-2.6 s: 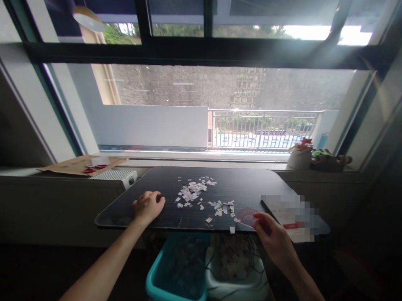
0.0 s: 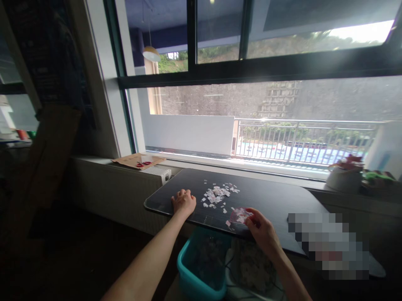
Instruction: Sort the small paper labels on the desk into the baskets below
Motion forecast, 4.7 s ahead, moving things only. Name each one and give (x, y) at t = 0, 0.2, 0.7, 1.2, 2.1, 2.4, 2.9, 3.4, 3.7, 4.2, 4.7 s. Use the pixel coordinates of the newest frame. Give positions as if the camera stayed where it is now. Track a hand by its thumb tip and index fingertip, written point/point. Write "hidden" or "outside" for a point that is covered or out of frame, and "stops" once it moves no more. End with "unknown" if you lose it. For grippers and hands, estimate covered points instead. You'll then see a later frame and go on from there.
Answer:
pink transparent protractor: (241, 217) (238, 216) (237, 220) (245, 219) (238, 217) (235, 215) (231, 212) (226, 210) (231, 216) (229, 211) (226, 218)
right hand: (247, 219)/(245, 211) (245, 220)/(243, 212) (247, 221)/(244, 214) (252, 221)/(250, 213) (245, 220)/(243, 213) (243, 215)/(240, 208) (239, 212)/(234, 205) (235, 212)/(231, 205) (240, 218)/(236, 211) (238, 215)/(233, 208) (234, 220)/(230, 215)

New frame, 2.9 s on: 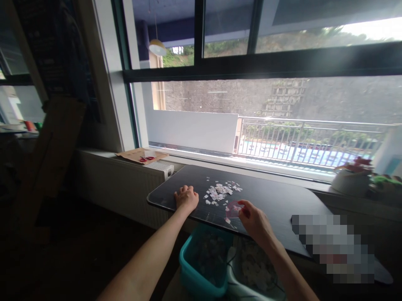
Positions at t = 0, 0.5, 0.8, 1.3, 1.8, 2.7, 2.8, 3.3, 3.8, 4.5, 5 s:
pink transparent protractor: (234, 210) (229, 208) (234, 214) (231, 209) (229, 216) (258, 218) (255, 219) (254, 218) (259, 222) (255, 220) (262, 225)
right hand: (242, 211)/(237, 203) (238, 210)/(234, 203) (243, 217)/(239, 210) (241, 213)/(236, 206) (236, 218)/(233, 213) (266, 222)/(264, 215) (264, 225)/(262, 217) (263, 221)/(261, 214) (267, 223)/(264, 216) (264, 222)/(260, 216) (269, 227)/(266, 221)

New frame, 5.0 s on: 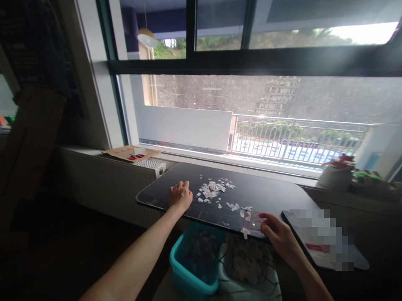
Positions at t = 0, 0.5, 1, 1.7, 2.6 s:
pink transparent protractor: (253, 222) (258, 224) (258, 209) (261, 207) (259, 212)
left hand: (188, 191)/(190, 185) (187, 191)/(189, 187) (188, 191)/(189, 189) (188, 191)/(189, 193) (189, 191)/(189, 194)
right hand: (260, 223)/(257, 217) (267, 228)/(263, 221) (267, 211)/(265, 203) (267, 211)/(267, 204) (267, 214)/(265, 208)

